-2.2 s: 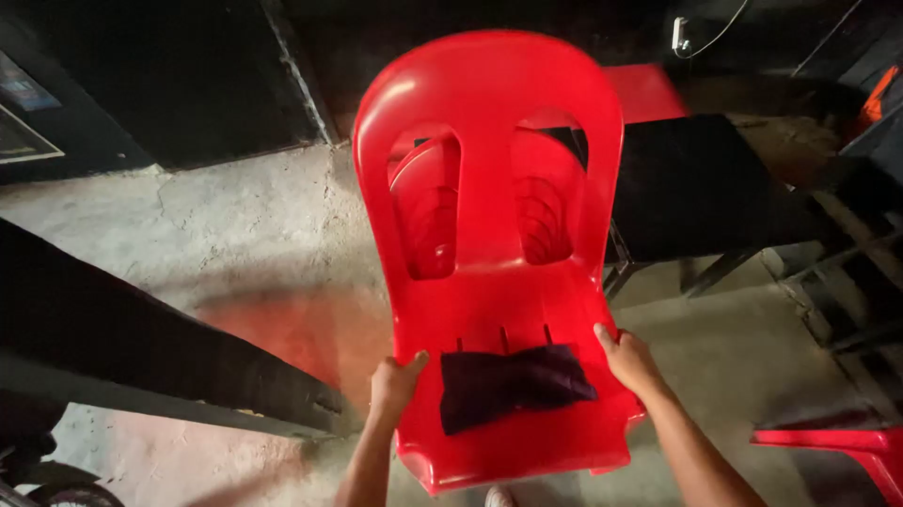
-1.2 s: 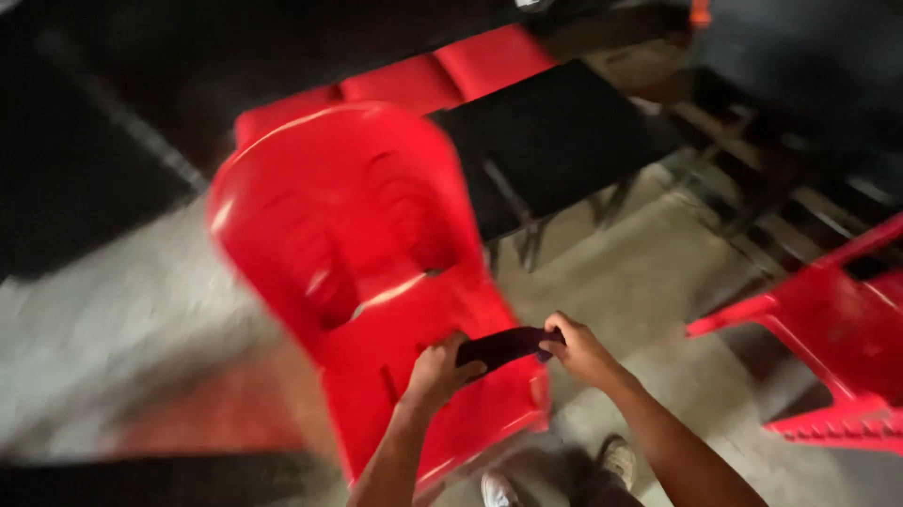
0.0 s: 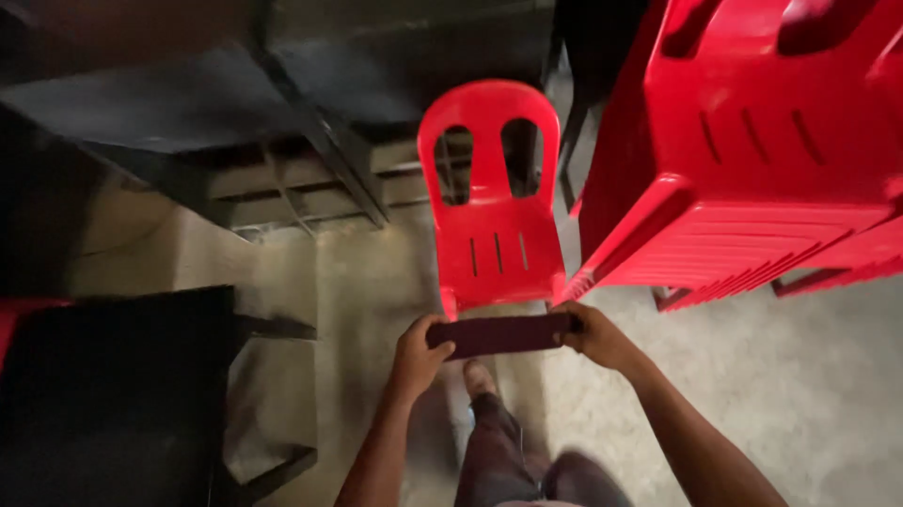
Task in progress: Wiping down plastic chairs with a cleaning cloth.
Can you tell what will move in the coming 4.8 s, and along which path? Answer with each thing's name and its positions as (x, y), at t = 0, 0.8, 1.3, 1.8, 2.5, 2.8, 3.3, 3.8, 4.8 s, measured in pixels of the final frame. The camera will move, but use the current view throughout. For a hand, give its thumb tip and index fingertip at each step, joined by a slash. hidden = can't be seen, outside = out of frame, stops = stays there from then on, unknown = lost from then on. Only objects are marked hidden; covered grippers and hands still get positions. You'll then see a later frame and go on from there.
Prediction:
dark purple cleaning cloth: (499, 334) (525, 249) (515, 220) (514, 197) (517, 240) (526, 211) (540, 298) (542, 200) (534, 212)
left hand: (452, 343)/(445, 321) (509, 253)/(505, 230) (499, 218)/(503, 201) (495, 205)/(498, 184) (497, 247)/(503, 227) (503, 218)/(508, 204) (521, 285)/(523, 279) (523, 206)/(523, 193) (514, 221)/(517, 206)
right hand: (558, 339)/(551, 323) (543, 246)/(542, 230) (532, 217)/(522, 198) (532, 196)/(526, 175) (533, 231)/(524, 215) (549, 198)/(540, 185) (569, 304)/(555, 280) (561, 197)/(553, 182) (547, 215)/(541, 188)

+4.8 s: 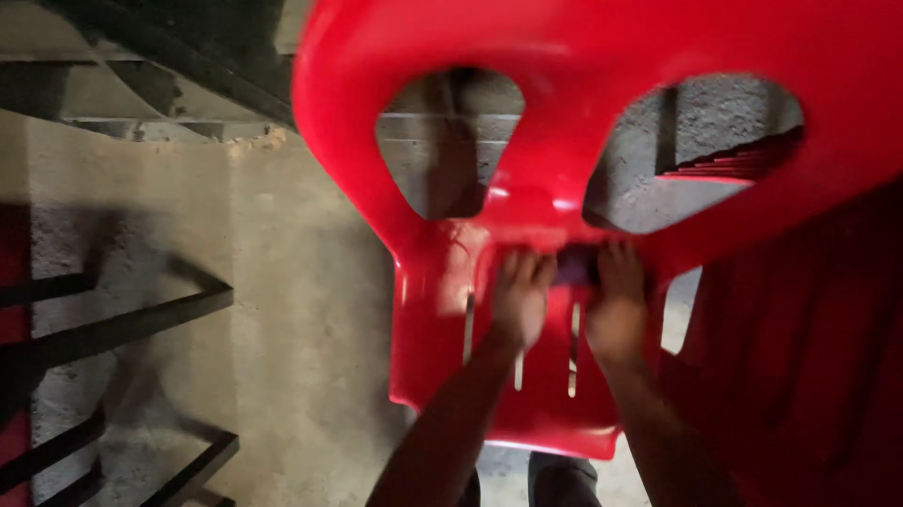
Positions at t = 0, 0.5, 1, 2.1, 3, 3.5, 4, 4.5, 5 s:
dark purple cleaning cloth: (574, 265) (602, 333) (551, 308) (554, 189) (598, 207) (561, 390) (465, 247) (503, 395) (546, 333)
red plastic chair: (531, 239) (531, 239) (531, 239) (531, 239) (531, 239) (531, 239) (531, 239) (531, 239) (503, 264)
left hand: (540, 284)/(549, 259) (576, 354)/(590, 314) (511, 321)/(517, 298) (513, 200)/(529, 181) (549, 233)/(575, 193) (533, 387)/(541, 369) (432, 260)/(431, 233) (424, 355)/(417, 329) (430, 309)/(426, 302)
right hand: (602, 295)/(601, 247) (612, 379)/(636, 333) (579, 334)/(590, 281) (586, 232)/(589, 184) (640, 252)/(634, 204) (605, 427)/(596, 387) (496, 288)/(488, 244) (577, 389)/(567, 384) (591, 324)/(611, 318)

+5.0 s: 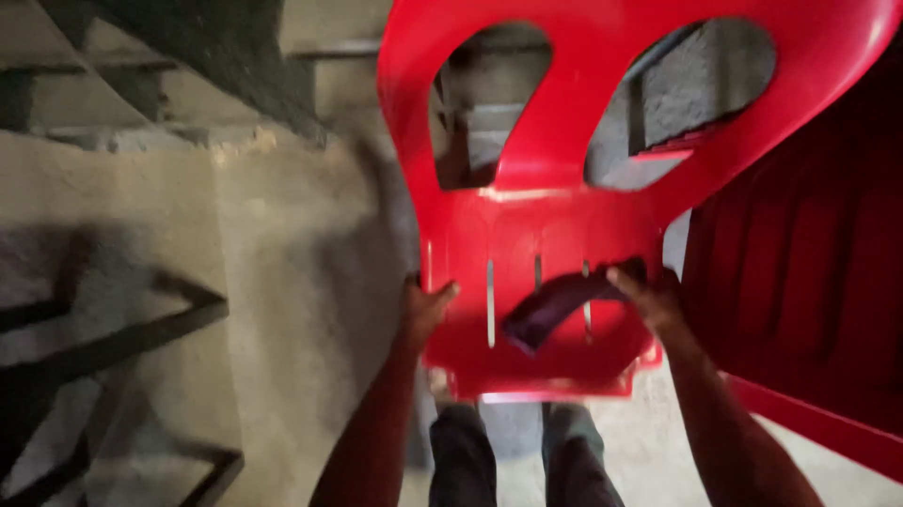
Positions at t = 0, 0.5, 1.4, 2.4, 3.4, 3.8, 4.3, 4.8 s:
dark purple cleaning cloth: (567, 296) (586, 313) (580, 356) (630, 487) outside outside outside outside
red plastic chair: (539, 214) (546, 225) (501, 329) outside outside hidden hidden outside
left hand: (455, 284)/(450, 279) (469, 309)/(452, 300) outside outside outside outside outside outside
right hand: (611, 280)/(626, 276) (667, 279)/(667, 274) (672, 292)/(662, 299) (722, 423)/(695, 415) outside outside outside outside

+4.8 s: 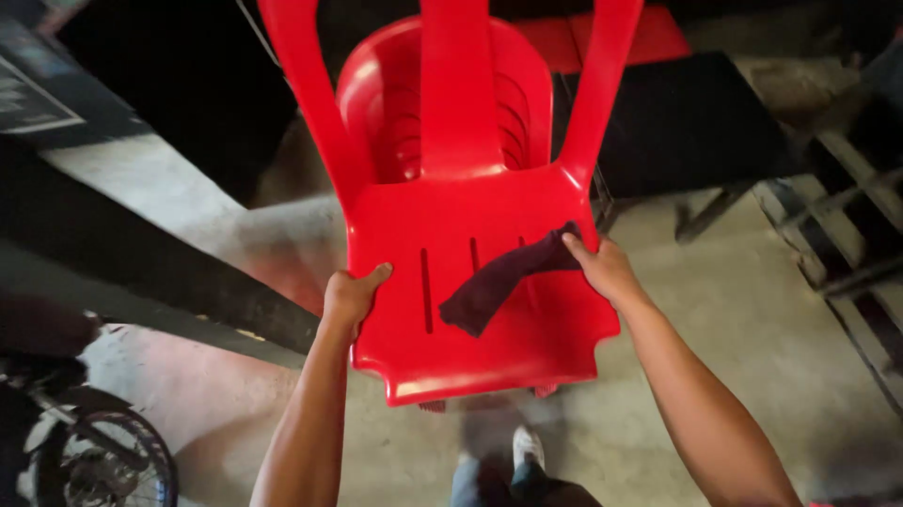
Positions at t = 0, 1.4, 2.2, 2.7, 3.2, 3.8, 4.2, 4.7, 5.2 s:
dark purple cleaning cloth: (508, 272) (663, 370) outside outside outside outside outside outside outside
red plastic chair: (466, 194) (443, 301) hidden hidden hidden hidden hidden hidden hidden
left hand: (389, 266)/(387, 282) (598, 347)/(615, 324) outside outside outside outside outside outside outside
right hand: (567, 238)/(575, 239) (747, 425)/(758, 415) outside outside unknown

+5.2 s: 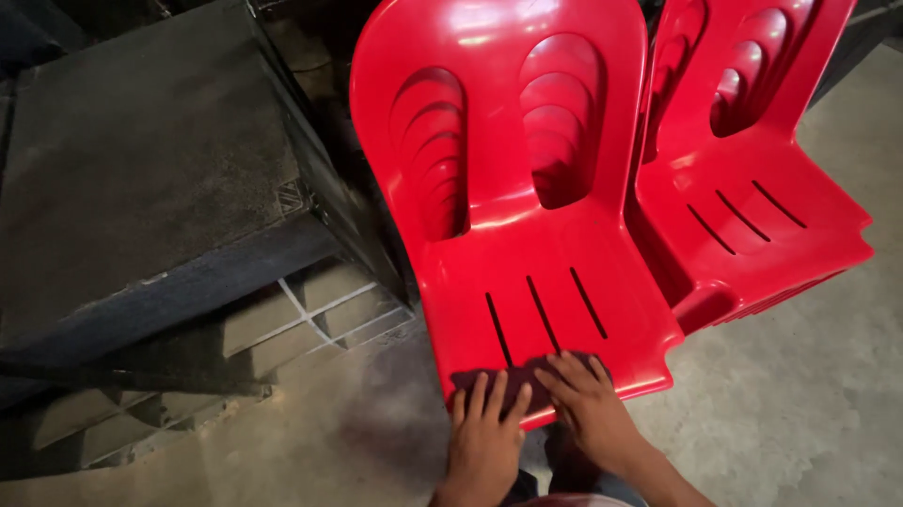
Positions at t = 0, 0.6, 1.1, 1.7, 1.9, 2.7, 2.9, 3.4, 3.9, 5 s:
dark purple cleaning cloth: (519, 389) (507, 283) (485, 232) (528, 385) (513, 364) (489, 276) (544, 312) (603, 358) (524, 280) (595, 358)
left hand: (520, 432)/(525, 388) (504, 298)/(513, 271) (490, 256)/(485, 225) (534, 425)/(526, 383) (509, 384)/(503, 353) (486, 294)/(482, 263) (545, 332)/(538, 303) (612, 389)/(599, 355) (534, 304)/(517, 270) (602, 386)/(593, 363)
right hand: (558, 405)/(541, 371) (542, 288)/(520, 262) (516, 239)/(497, 211) (568, 402)/(544, 371) (545, 378)/(523, 349) (520, 284)/(496, 256) (583, 325)/(555, 297) (642, 371)/(610, 337) (546, 281)/(519, 253) (629, 370)/(599, 342)

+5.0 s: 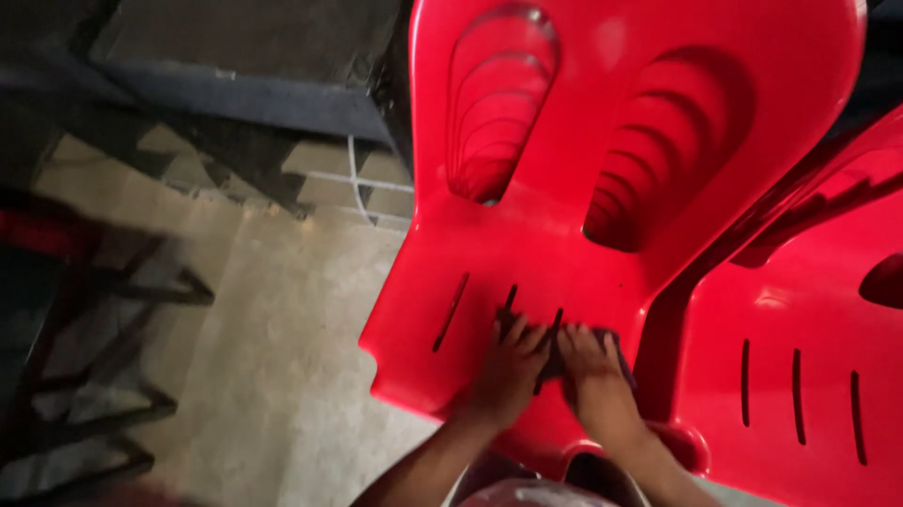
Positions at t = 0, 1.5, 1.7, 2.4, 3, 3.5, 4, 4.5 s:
dark purple cleaning cloth: (556, 349) (561, 387) (591, 294) (555, 290) (548, 319) stops
red plastic chair: (538, 242) (538, 242) (538, 242) (538, 242) (538, 242) (606, 221) (601, 229) (597, 243)
left hand: (535, 371)/(546, 348) (538, 407)/(563, 393) (581, 307)/(593, 295) (533, 294)/(553, 286) (537, 320)/(537, 298) (498, 254)/(485, 220) (496, 254)/(485, 251) (471, 275)/(466, 266)
right hand: (571, 378)/(564, 334) (598, 432)/(584, 387) (623, 328)/(616, 284) (583, 319)/(578, 280) (593, 357)/(598, 325) (671, 313)/(697, 311) (671, 318)/(687, 334) (689, 342)/(677, 369)

